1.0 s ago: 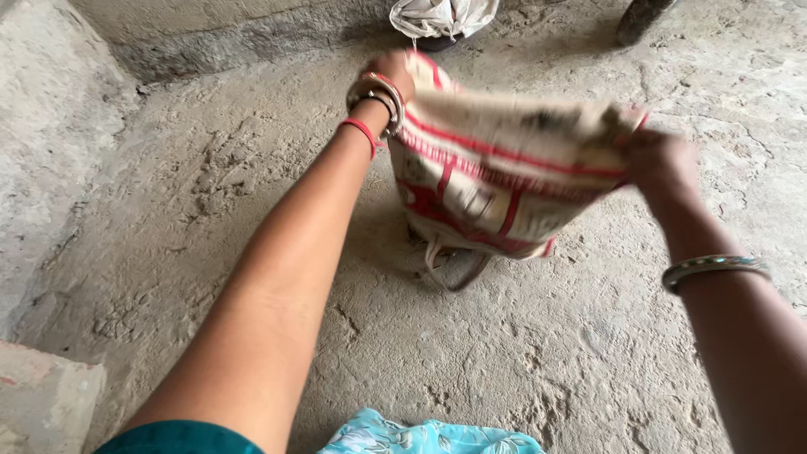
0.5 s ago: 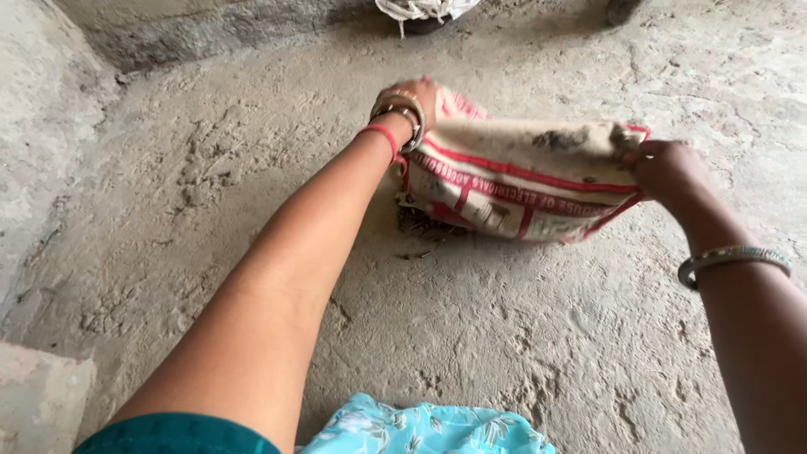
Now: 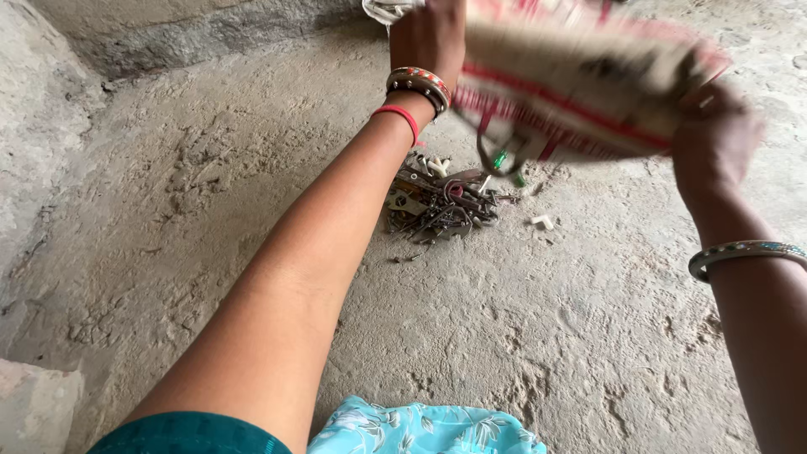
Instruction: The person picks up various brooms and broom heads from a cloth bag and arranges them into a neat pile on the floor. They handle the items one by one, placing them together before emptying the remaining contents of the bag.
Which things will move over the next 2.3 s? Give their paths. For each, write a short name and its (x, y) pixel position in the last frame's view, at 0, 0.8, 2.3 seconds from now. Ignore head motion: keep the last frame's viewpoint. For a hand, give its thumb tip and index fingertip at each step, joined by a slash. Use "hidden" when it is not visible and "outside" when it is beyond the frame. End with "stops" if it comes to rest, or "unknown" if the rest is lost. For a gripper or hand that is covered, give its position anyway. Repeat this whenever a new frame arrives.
beige cloth bag with red print: (574, 82) (755, 57) hidden
left hand: (448, 5)/(444, 9) (615, 36)/(596, 19) (384, 124)/(391, 102)
right hand: (693, 109)/(684, 100) outside (469, 134)/(470, 115)

